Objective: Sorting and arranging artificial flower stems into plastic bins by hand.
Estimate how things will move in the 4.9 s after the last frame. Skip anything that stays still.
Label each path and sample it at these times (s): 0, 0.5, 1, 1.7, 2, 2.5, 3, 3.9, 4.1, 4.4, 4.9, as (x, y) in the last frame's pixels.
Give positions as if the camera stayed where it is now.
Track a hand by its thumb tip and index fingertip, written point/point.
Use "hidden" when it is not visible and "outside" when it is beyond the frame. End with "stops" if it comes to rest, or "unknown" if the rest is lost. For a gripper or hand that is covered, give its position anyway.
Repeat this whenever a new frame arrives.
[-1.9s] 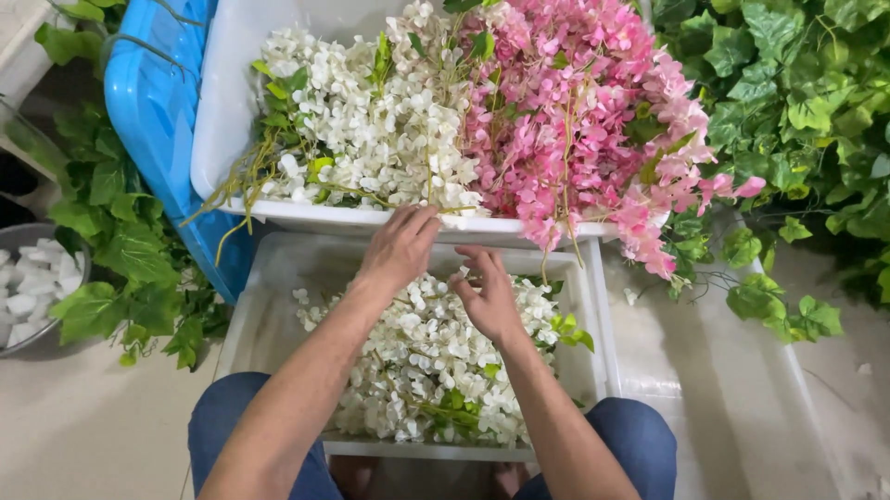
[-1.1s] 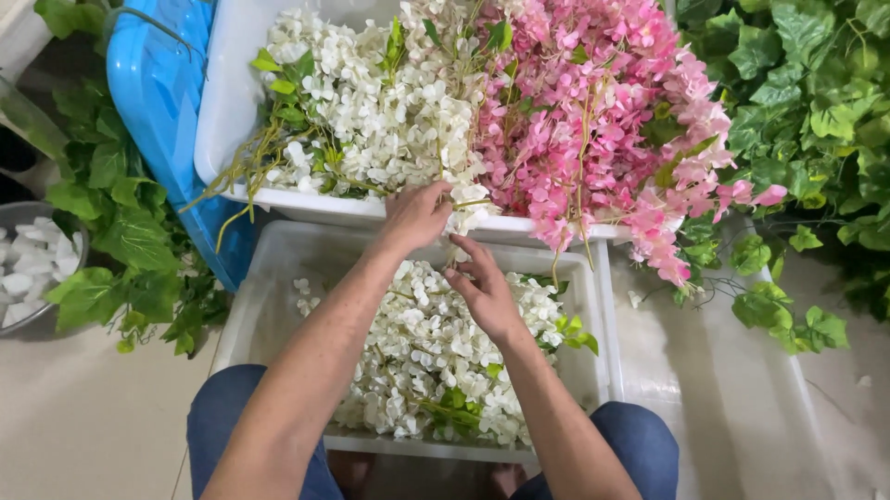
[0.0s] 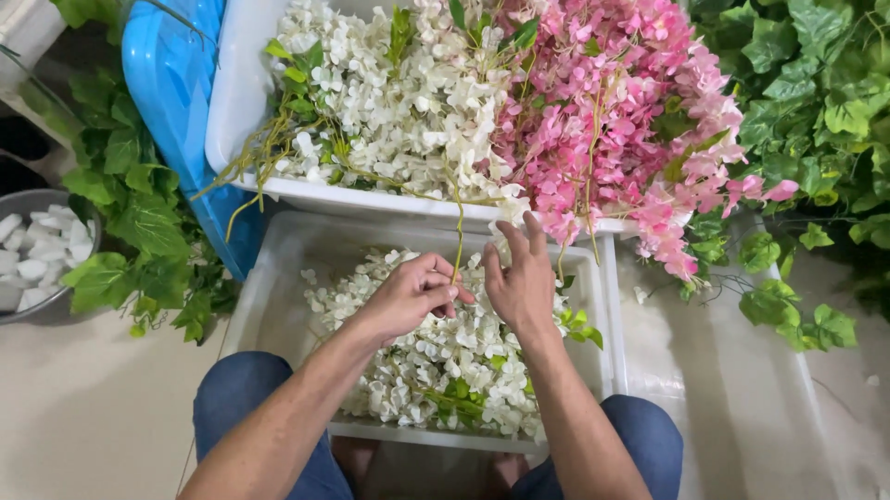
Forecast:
white artificial flower stem with green leaves: (467, 132) (461, 124) (438, 141) (465, 157) (457, 157) (439, 161) (460, 165) (296, 144) (326, 144) (394, 126) (471, 129)
pale pink artificial flower stem: (466, 42) (473, 49) (472, 66) (482, 60) (500, 55) (491, 72) (519, 74) (405, 77) (364, 82) (446, 83) (592, 120)
left hand: (452, 296)/(458, 282) (482, 373)/(480, 360) (418, 250)/(423, 242) (479, 329)/(471, 325) (449, 267)/(446, 248) (392, 241)/(408, 232) (423, 255)/(426, 255) (274, 212)/(273, 210) (354, 226)/(337, 216) (401, 247)/(411, 244) (415, 252)/(422, 277)
right hand: (488, 245)/(497, 223) (465, 263)/(455, 262) (420, 348)/(425, 345) (472, 273)/(467, 265) (439, 291)/(441, 278) (447, 286)/(442, 243) (494, 250)/(511, 207) (479, 255)/(483, 216) (466, 262)/(465, 225) (460, 267)/(453, 235) (526, 235)/(549, 187)

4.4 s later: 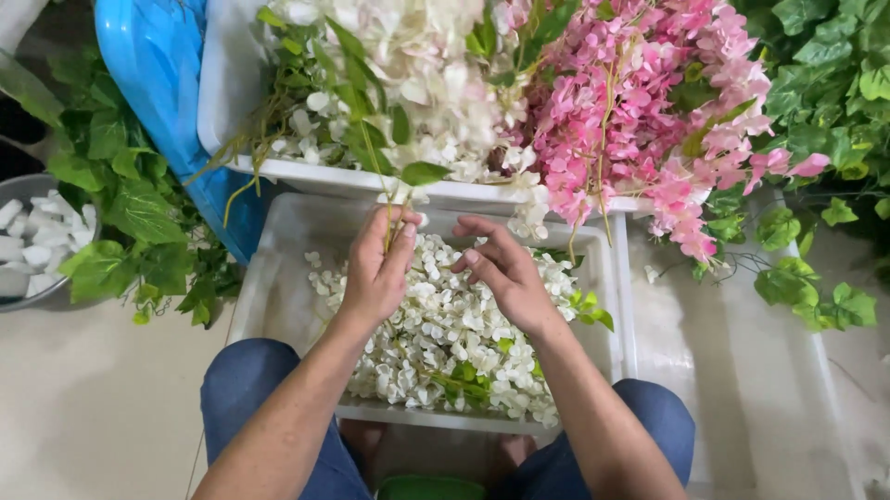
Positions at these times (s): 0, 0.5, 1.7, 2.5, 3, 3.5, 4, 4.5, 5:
white artificial flower stem with green leaves: (396, 104) (478, 107) (469, 158) (460, 217) (440, 234) (455, 248) (456, 252) (463, 263) (464, 266)
pale pink artificial flower stem: (452, 56) (611, 94) (623, 151) (632, 157) (632, 170) (615, 181) (628, 183) stops
left hand: (406, 233)/(416, 230) (420, 239)/(428, 265) (493, 241)/(444, 187) (418, 268)/(441, 243) (393, 243)/(396, 251) (442, 256)/(474, 229) (480, 282)/(474, 290) (448, 262)/(470, 247) (435, 245)/(429, 205)
right hand: (468, 254)/(460, 220) (538, 220)/(563, 169) (466, 262)/(460, 220) (532, 217)/(531, 177) (533, 211)/(545, 207) (502, 235)/(501, 226) (530, 212)/(534, 211) (516, 228)/(522, 227) (527, 236)/(536, 241)

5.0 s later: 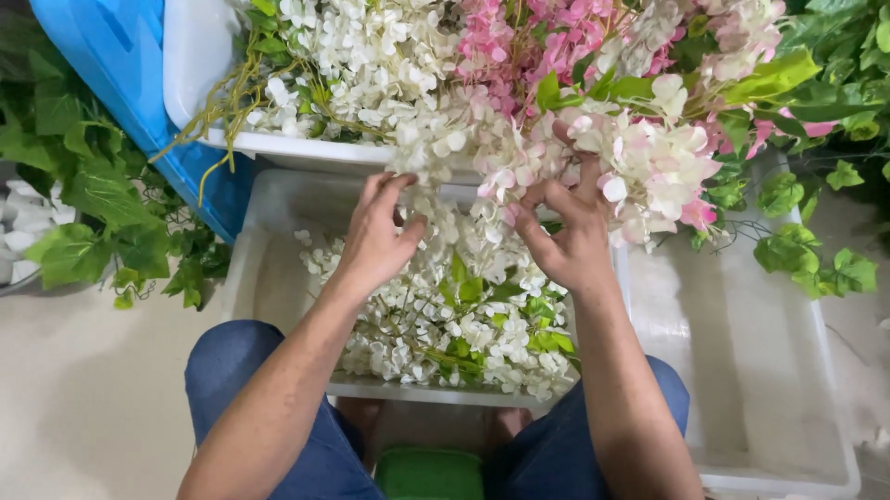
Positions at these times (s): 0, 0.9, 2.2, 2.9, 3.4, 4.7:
white artificial flower stem with green leaves: (452, 243) (412, 240) (469, 267) (465, 286) (473, 292) (476, 294)
pale pink artificial flower stem: (619, 146) (625, 148) (595, 158) (609, 161) (586, 165) (601, 167)
left hand: (421, 222)/(413, 180) (376, 172)/(350, 158) (464, 278)/(449, 198) (422, 231)/(414, 260) (456, 240)/(469, 240) (457, 244)/(453, 217)
right hand: (515, 210)/(525, 214) (518, 194)/(531, 196) (489, 217)/(478, 210) (519, 209)/(516, 206) (475, 229)/(477, 222) (508, 210)/(503, 208)

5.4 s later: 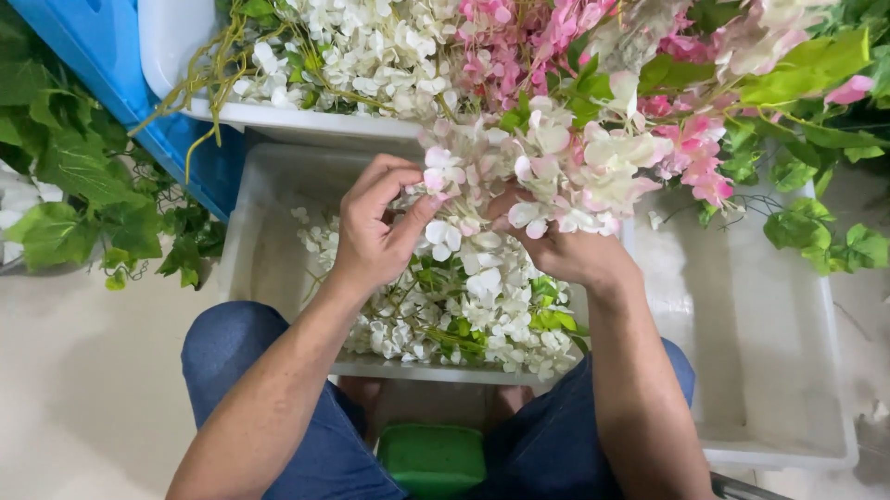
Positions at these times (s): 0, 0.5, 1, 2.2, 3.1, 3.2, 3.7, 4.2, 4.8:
white artificial flower stem with green leaves: (473, 271) (451, 292) (439, 259) (484, 270) (493, 253) (494, 251) (506, 253) (499, 273) (474, 296)
pale pink artificial flower stem: (584, 160) (617, 145) (620, 117) (617, 136) (656, 94) (651, 92) (604, 73) (569, 57) (594, 57)
left hand: (435, 192)/(435, 191) (460, 253)/(458, 271) (410, 181)/(413, 210) (453, 234)/(445, 226) (461, 255)/(451, 224) (454, 245)/(447, 212) (470, 249)/(475, 215) (475, 236)/(483, 200) (479, 229)/(473, 227)
right hand: (504, 205)/(514, 207) (517, 181)/(525, 164) (621, 146)/(633, 123) (515, 194)/(534, 195) (684, 139)/(733, 140) (718, 131)/(819, 156) (626, 146)/(599, 104) (534, 194)/(560, 120) (488, 216)/(511, 145)

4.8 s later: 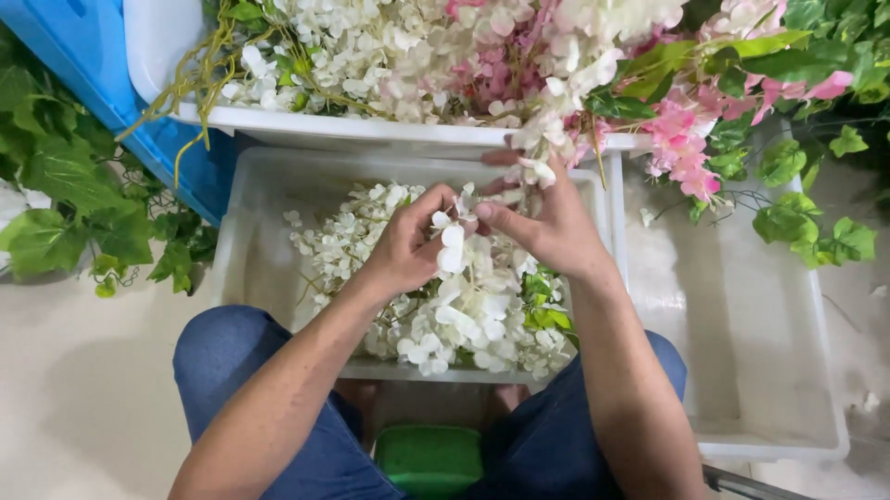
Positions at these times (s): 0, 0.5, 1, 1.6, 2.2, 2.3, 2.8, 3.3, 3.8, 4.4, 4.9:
white artificial flower stem with green leaves: (466, 294) (472, 306) (460, 299) (468, 284) (463, 271) (460, 272) (455, 270) (447, 259) (456, 232) (549, 213) (552, 175)
pale pink artificial flower stem: (577, 56) (584, 82) (552, 97) (598, 93) (547, 74) (527, 63) (502, 47) (474, 53) stops
left hand: (469, 228)/(463, 226) (441, 283)/(467, 257) (474, 263)/(472, 259) (455, 290)/(442, 284) (452, 273)/(438, 271) (451, 275)/(437, 271) (418, 271)/(442, 245) (416, 257)/(430, 243) (423, 237)/(419, 163) (453, 299)/(439, 222) (402, 224)/(408, 216)
right hand: (478, 215)/(500, 144) (558, 169)/(555, 126) (456, 235)/(464, 231) (549, 157)/(553, 132) (565, 157)/(543, 119) (524, 160)/(513, 108) (486, 116)/(501, 67) (475, 157)/(466, 119) (469, 236)/(456, 210) (579, 214)/(536, 142) (640, 167)/(591, 153)

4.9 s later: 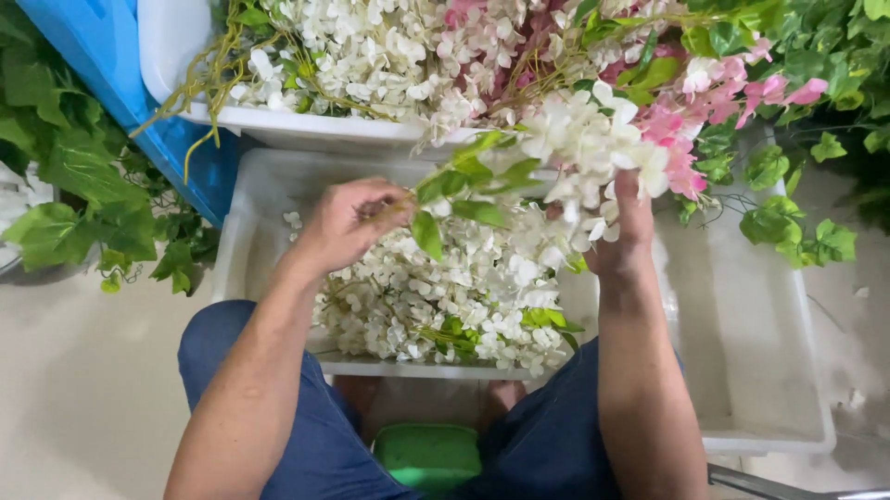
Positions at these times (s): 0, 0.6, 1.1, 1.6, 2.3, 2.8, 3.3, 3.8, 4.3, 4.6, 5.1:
white artificial flower stem with green leaves: (549, 167) (488, 142) (494, 169) (528, 175) (483, 199) (480, 205) (483, 207) (465, 203) (463, 216) (466, 225) (476, 246)
left hand: (407, 214)/(412, 208) (374, 189)/(365, 227) (401, 244)/(393, 180) (405, 248)/(386, 164) (384, 197)/(388, 188) (368, 210)/(344, 199) (380, 203)/(333, 199) (377, 184)/(322, 191) (358, 162)/(341, 196) (339, 151)/(332, 190) (365, 160)/(346, 190)
right hand: (631, 158)/(585, 146) (556, 179)/(631, 121) (565, 227)/(579, 135) (614, 228)/(593, 193) (551, 203)/(547, 201) (596, 189)/(598, 174) (643, 247)/(598, 146) (524, 217)/(528, 174) (539, 224)/(529, 187) (508, 242)/(507, 245) (537, 265)/(544, 249)

